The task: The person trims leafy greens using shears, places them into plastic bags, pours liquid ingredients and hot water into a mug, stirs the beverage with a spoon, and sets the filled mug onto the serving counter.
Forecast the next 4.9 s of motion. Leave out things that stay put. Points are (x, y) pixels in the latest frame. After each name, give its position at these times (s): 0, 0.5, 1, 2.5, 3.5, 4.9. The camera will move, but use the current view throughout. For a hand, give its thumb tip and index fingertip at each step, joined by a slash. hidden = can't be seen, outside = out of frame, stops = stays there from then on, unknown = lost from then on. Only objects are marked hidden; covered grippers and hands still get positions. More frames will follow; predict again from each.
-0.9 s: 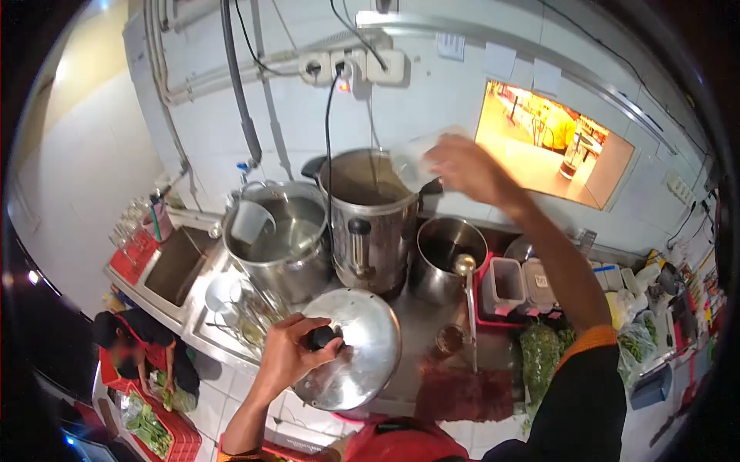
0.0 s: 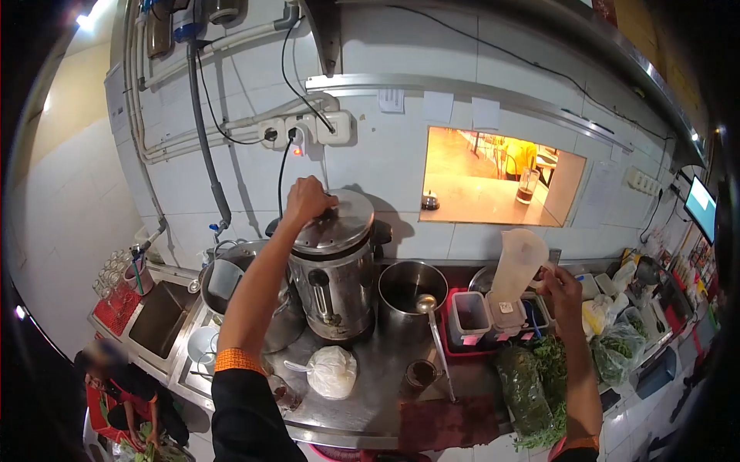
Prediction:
translucent plastic measuring jug: (519, 264) (382, 355) (377, 363) stops
long metal spoon: hidden hidden hidden (451, 353) (442, 368) (445, 371)
left hand: (336, 200)/(320, 195) (347, 211)/(329, 200) (338, 341)/(339, 330) (364, 432)/(364, 427) (342, 437)/(344, 432) (342, 440)/(343, 436)
right hand: (546, 271)/(541, 270) (400, 381)/(403, 377) (444, 372)/(446, 370) (472, 356)/(474, 350) (469, 368)/(468, 366) (480, 362)/(475, 363)

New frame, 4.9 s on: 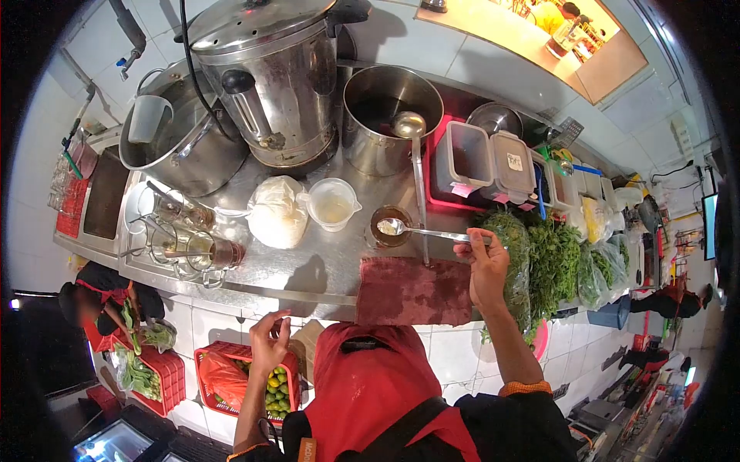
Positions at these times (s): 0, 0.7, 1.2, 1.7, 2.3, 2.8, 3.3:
long metal spoon: (425, 232) (427, 237) (542, 128) (575, 160) hidden hidden hidden
glass mug of brown drink: (388, 228) (388, 228) (388, 228) (388, 228) (388, 228) (387, 232) (402, 238)
left hand: (286, 319)/(287, 312) (289, 319)/(291, 311) (294, 319)/(294, 315) (298, 323)/(299, 322) (295, 328)/(295, 321) (270, 337)/(271, 332) (281, 328)/(282, 323)
right hand: (477, 233)/(469, 232) (484, 234)/(477, 233) (563, 158)/(558, 152) (580, 188)/(578, 183) (429, 247)/(432, 218) (397, 252)/(415, 243) (412, 262)/(440, 261)

